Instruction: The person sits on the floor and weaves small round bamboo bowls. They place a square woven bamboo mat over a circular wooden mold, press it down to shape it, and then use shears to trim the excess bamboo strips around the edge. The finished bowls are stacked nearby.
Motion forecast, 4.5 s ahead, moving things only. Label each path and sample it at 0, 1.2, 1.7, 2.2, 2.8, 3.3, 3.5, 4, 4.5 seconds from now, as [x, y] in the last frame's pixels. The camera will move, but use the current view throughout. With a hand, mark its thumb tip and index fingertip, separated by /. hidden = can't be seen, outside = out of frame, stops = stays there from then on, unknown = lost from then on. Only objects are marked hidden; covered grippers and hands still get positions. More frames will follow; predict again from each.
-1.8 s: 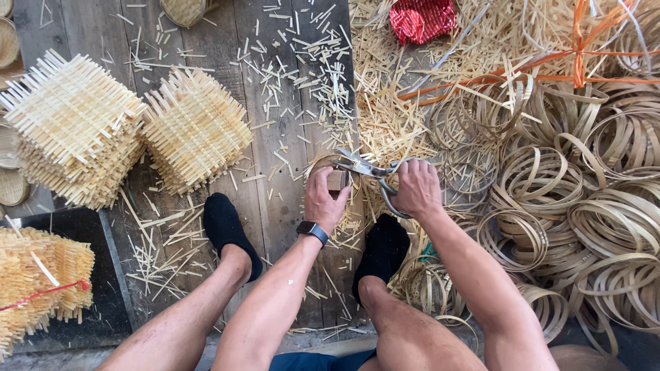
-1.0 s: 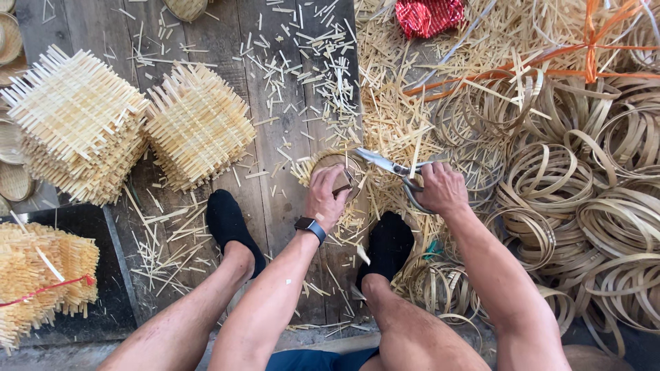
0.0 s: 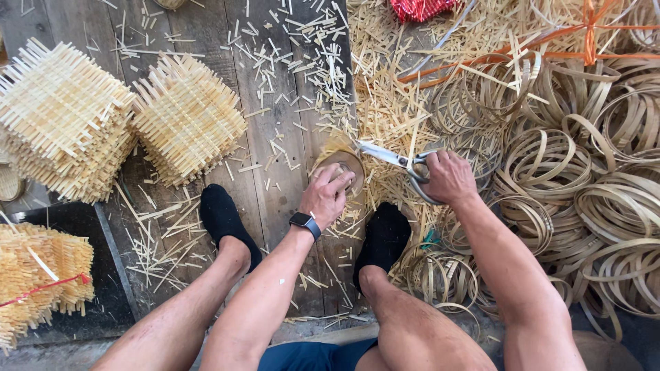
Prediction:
metal shears: [403, 162] [384, 169] [389, 168] [385, 173] [395, 160] [415, 146] stops
round wooden mold with handle: [340, 173] [336, 184] [339, 188] [337, 190] [336, 191] [343, 189] [344, 188] [351, 186] [353, 190]
small round woven bamboo bowl: [337, 167] [333, 179] [336, 184] [335, 187] [335, 188] [343, 186] [344, 186] [350, 184] [353, 187]
left hand: [341, 192]/[352, 175] [344, 198]/[354, 176] [332, 204]/[352, 191] [329, 205]/[345, 204] [329, 209]/[343, 207] [347, 208]/[345, 177] [348, 206]/[347, 178] [363, 203]/[354, 174] [339, 173]/[337, 163]
right hand: [414, 175]/[435, 162] [392, 181]/[414, 157] [400, 177]/[420, 164] [414, 176]/[420, 170] [408, 171]/[426, 165] [371, 185]/[377, 177] [365, 184]/[368, 184] [370, 174]/[374, 169] [374, 181]/[374, 176]

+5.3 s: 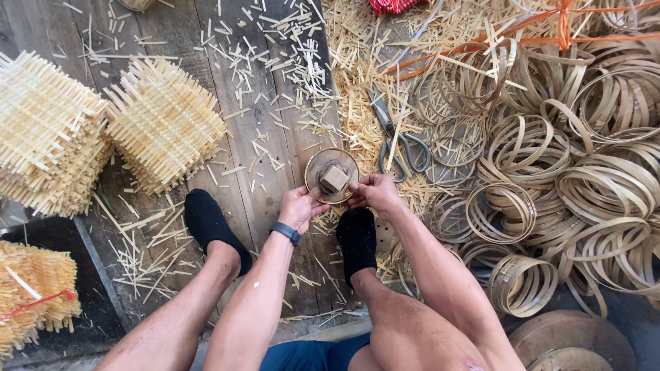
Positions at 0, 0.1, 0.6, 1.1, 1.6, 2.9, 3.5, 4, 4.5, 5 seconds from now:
metal shears: [395, 136] [395, 136] [395, 136] [395, 136] [389, 129] [372, 163] [371, 165] [398, 131] [391, 118] [391, 118]
round wooden mold with handle: [332, 176] [332, 174] [339, 178] [352, 170] [381, 185] [381, 185] [381, 185] [381, 185] [385, 182] [348, 178]
small round woven bamboo bowl: [332, 175] [331, 173] [331, 172] [278, 163] [289, 146] [310, 160] [315, 162] [314, 160] outside hidden
left hand: [317, 186]/[322, 185] [318, 184]/[322, 185] [327, 188]/[323, 169] [247, 152]/[264, 152] [267, 163]/[271, 151] [299, 175]/[294, 170] [302, 177]/[298, 173] [300, 176]/[297, 171] [229, 65]/[235, 59] [336, 184]/[340, 188]
right hand: [351, 183]/[354, 187] [351, 182]/[355, 185] [333, 186]/[347, 182] [364, 169]/[359, 166] [388, 157]/[411, 140] [384, 178]/[400, 167] [377, 182]/[400, 172] [390, 160]/[418, 150] [379, 174]/[401, 153] [372, 166]/[367, 162]

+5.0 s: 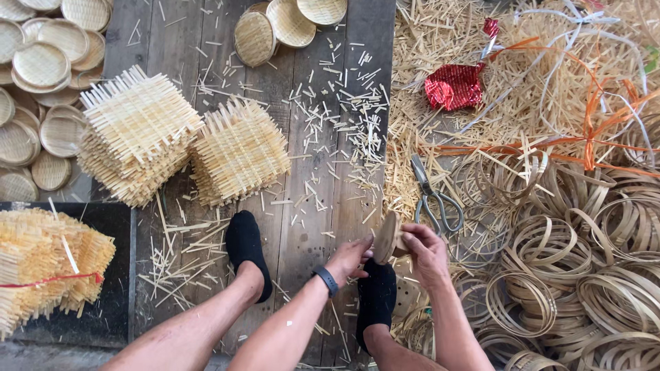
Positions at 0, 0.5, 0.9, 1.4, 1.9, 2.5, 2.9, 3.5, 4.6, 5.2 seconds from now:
round wooden mold with handle: [390, 238] [341, 216] [341, 214] [341, 214] hidden hidden hidden hidden hidden hidden
square woven bamboo mat: hidden hidden hidden hidden [335, 209] [335, 206] [340, 209] [347, 212] [361, 214] [361, 214]
square woven bamboo mat: [240, 147] [240, 147] [238, 142] [237, 139] [336, 203] [276, 166] [251, 142] stops
thin bamboo rim ring: hidden hidden hidden hidden hidden hidden hidden hidden [493, 237] [452, 286]
left hand: [369, 241]/[370, 245] [299, 197]/[282, 175] [252, 182]/[245, 160] [241, 161]/[244, 160] [335, 235]/[339, 226] [255, 183]/[259, 178] [312, 202]/[276, 182] [327, 215]/[322, 210] [311, 210]/[293, 198] [431, 257]/[446, 243]
right hand: [408, 233]/[403, 228] [359, 225]/[357, 227] [368, 231]/[363, 232] [367, 231]/[362, 231] [394, 210]/[374, 213] [372, 225]/[372, 219] [374, 219]/[381, 211] [370, 220]/[374, 218] [475, 251]/[479, 247] [461, 319]/[475, 288]

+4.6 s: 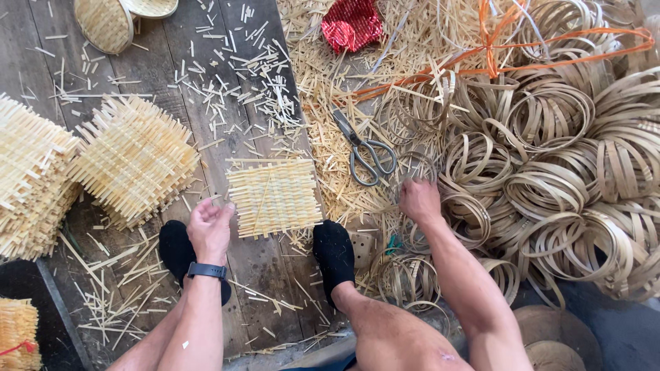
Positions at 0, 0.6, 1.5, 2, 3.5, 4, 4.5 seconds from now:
thin bamboo rim ring: [416, 173] [346, 241] [324, 349] [254, 252] [286, 189] stops
left hand: [232, 207]/[210, 201] [326, 218]/[338, 199] [235, 237]/[273, 289] [167, 213]/[200, 222] [259, 189]/[253, 186] stops
right hand: [404, 191]/[407, 187] [353, 272]/[352, 238] [298, 302]/[282, 300] [310, 212]/[287, 225] [311, 183]/[313, 177] stops

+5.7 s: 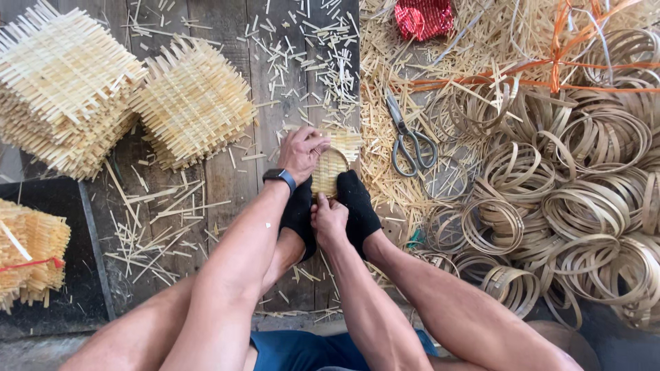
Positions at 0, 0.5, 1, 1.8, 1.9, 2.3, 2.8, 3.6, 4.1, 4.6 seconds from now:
metal shears: [405, 135] [405, 135] [405, 135] [405, 135] [405, 135] [405, 135] [402, 146] [405, 190] [380, 173] [387, 172]
round wooden mold with handle: hidden hidden hidden hidden hidden hidden [326, 190] [335, 165] stops
square woven bamboo mat: [328, 167] [329, 167] [326, 170] [319, 171] [318, 170] [335, 163] [331, 186] [337, 159] stops
thin bamboo rim ring: [324, 173] [326, 169] [327, 170] [316, 171] [315, 170] [333, 166] [326, 189] [334, 165] stops
left hand: [328, 147]/[328, 140] [330, 142]/[325, 143] [326, 144]/[324, 147] [304, 151]/[300, 150] [302, 150]/[298, 150] [343, 155]/[336, 138] [324, 211]/[318, 191] [335, 176]/[339, 149] [349, 178]/[340, 155] [346, 178]/[329, 154]
right hand: [320, 192]/[315, 206] [348, 166]/[358, 162] [342, 156]/[345, 162] [322, 139]/[328, 144] [322, 141]/[328, 146] [451, 174]/[463, 166] [411, 177]/[426, 160] [396, 203]/[414, 196] [380, 188]/[404, 176] [398, 181]/[412, 172]

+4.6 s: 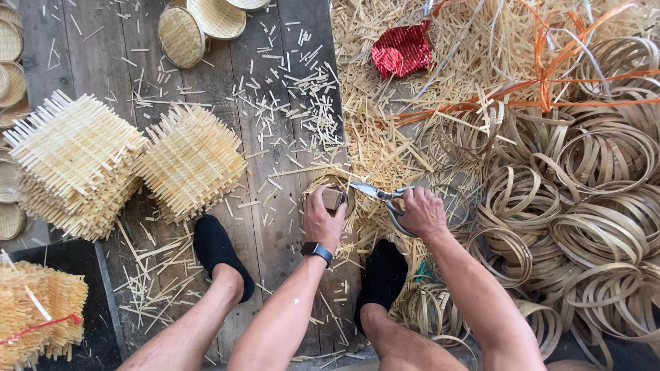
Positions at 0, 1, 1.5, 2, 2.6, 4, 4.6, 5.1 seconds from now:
metal shears: [385, 196] [374, 194] [370, 192] [367, 194] [377, 198] [394, 173] [398, 178] [398, 178]
round wooden mold with handle: [331, 199] [330, 200] [331, 201] [325, 201] [325, 206] [333, 210] [337, 219] [333, 211]
square woven bamboo mat: [331, 193] [328, 193] [328, 196] [324, 195] [325, 200] [333, 209] [336, 221] [332, 213]
thin bamboo rim ring: [330, 198] [329, 198] [330, 201] [325, 201] [325, 206] [333, 209] [336, 221] [332, 213]
left hand: [342, 206]/[323, 184] [342, 210]/[342, 192] [327, 215]/[336, 192] [330, 212]/[336, 198] [326, 219]/[332, 197] [318, 186]/[310, 182] [325, 195]/[321, 195] [315, 222]/[319, 218]
right hand: [398, 204]/[412, 193] [383, 205]/[403, 191] [382, 204]/[399, 188] [387, 200]/[395, 195] [392, 204]/[404, 197] [400, 200]/[410, 185] [354, 206]/[354, 208] [351, 218]/[353, 221]

